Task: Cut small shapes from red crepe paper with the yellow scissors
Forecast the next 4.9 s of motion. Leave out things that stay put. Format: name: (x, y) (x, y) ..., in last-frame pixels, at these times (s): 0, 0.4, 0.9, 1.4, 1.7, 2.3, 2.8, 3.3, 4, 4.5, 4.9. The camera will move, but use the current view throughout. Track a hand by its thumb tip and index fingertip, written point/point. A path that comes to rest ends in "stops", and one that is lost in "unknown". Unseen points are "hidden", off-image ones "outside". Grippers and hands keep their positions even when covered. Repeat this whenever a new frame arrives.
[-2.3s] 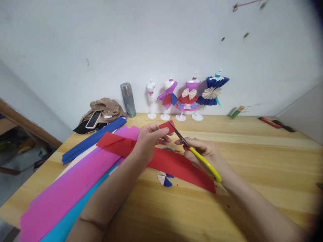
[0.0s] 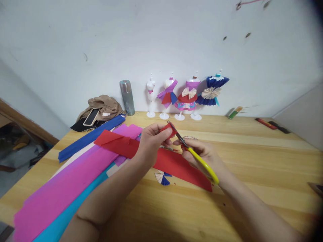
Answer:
small red crepe paper piece: (170, 130) (170, 130) (171, 130) (172, 131) (175, 135) stops
left hand: (175, 128)/(170, 134) (175, 129)/(170, 134) (176, 129)/(171, 135) (176, 130)/(170, 135) (178, 132)/(174, 138) (183, 134)/(175, 139) (183, 134)/(175, 139) (184, 134)/(176, 139) (183, 134)/(176, 139) stops
right hand: (176, 152)/(173, 150) (176, 152)/(173, 149) (176, 151)/(175, 150) (180, 152)/(171, 149) (182, 153)/(171, 149) (186, 152)/(175, 149) stops

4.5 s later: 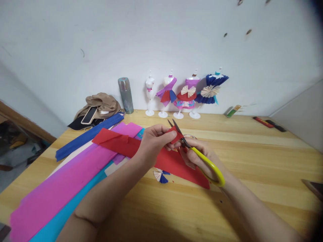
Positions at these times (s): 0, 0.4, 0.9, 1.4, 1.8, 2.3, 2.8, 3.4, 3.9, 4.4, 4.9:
small red crepe paper piece: (176, 134) (175, 134) (174, 134) (170, 132) (169, 131) (171, 132) stops
left hand: (182, 132)/(174, 138) (180, 132)/(174, 138) (180, 133)/(170, 137) (175, 130)/(168, 136) (173, 129)/(166, 134) (174, 130)/(167, 135) (178, 133)/(170, 137) stops

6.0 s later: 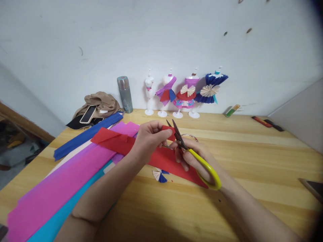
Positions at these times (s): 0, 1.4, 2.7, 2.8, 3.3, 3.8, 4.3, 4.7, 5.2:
right hand: (182, 152)/(171, 149) (185, 153)/(176, 154) stops

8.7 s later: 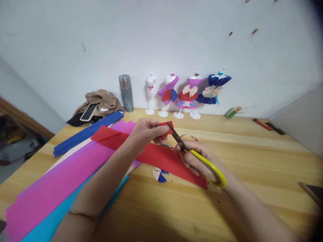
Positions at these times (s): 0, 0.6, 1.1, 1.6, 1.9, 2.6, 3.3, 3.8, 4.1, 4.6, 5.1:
small red crepe paper piece: (167, 128) (167, 128) (168, 127) (168, 126) (168, 126) (169, 127) (171, 127) (169, 129) (171, 131) (173, 131) (174, 132)
left hand: (171, 128)/(165, 136) (170, 129)/(166, 136) (173, 129)/(168, 137) (171, 129)/(165, 137) (171, 129)/(166, 136) (172, 125)/(167, 133) (176, 125)/(171, 135) (175, 127)/(170, 132) (175, 128)/(170, 133) (177, 128)/(171, 136) (178, 129)/(169, 138)

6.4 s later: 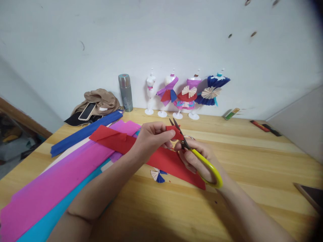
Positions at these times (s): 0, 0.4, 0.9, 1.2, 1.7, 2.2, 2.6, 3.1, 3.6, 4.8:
small red crepe paper piece: (175, 133) (174, 133) (174, 132) (171, 132) (171, 133) (171, 133) (170, 133) (168, 130) stops
left hand: (179, 133)/(168, 140) (177, 132)/(169, 138) (176, 130)/(171, 137) (174, 128)/(171, 136) (174, 134)/(169, 138) (174, 133)/(168, 139) (173, 133)/(169, 138) (173, 131)/(170, 135) (171, 131)/(168, 135) (169, 133)/(167, 138)

